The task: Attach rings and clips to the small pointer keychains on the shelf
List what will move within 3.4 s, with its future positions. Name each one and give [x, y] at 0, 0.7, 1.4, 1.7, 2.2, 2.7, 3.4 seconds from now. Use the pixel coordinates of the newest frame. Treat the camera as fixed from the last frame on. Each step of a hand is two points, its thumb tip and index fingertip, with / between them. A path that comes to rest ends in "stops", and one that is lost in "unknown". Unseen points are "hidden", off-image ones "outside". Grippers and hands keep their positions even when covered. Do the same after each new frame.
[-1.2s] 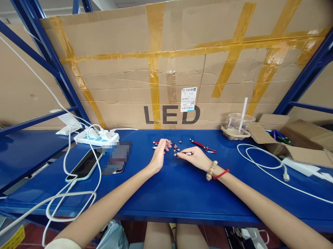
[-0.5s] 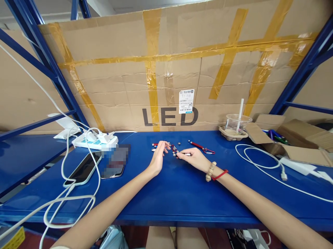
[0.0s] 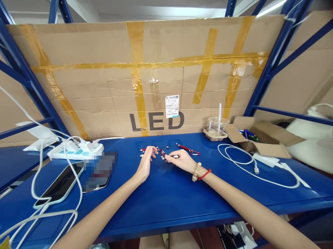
black pointer keychain: [173, 156] [190, 142] hidden hidden hidden hidden hidden
silver pointer keychain: [143, 156] [145, 156] [147, 156] [149, 158] [151, 159] [153, 160] [157, 165]
left hand: [152, 147]/[157, 151] [150, 147]/[156, 151] [149, 153]/[149, 154] [153, 157]/[152, 157] [157, 154]/[155, 154] [159, 159]/[153, 163] [163, 166]/[156, 168]
right hand: [166, 155]/[166, 162] [192, 140]/[191, 143] [186, 145]/[183, 146] [183, 146]/[180, 146] [172, 170]/[175, 165] [168, 165]/[168, 164] [169, 164]/[167, 163]

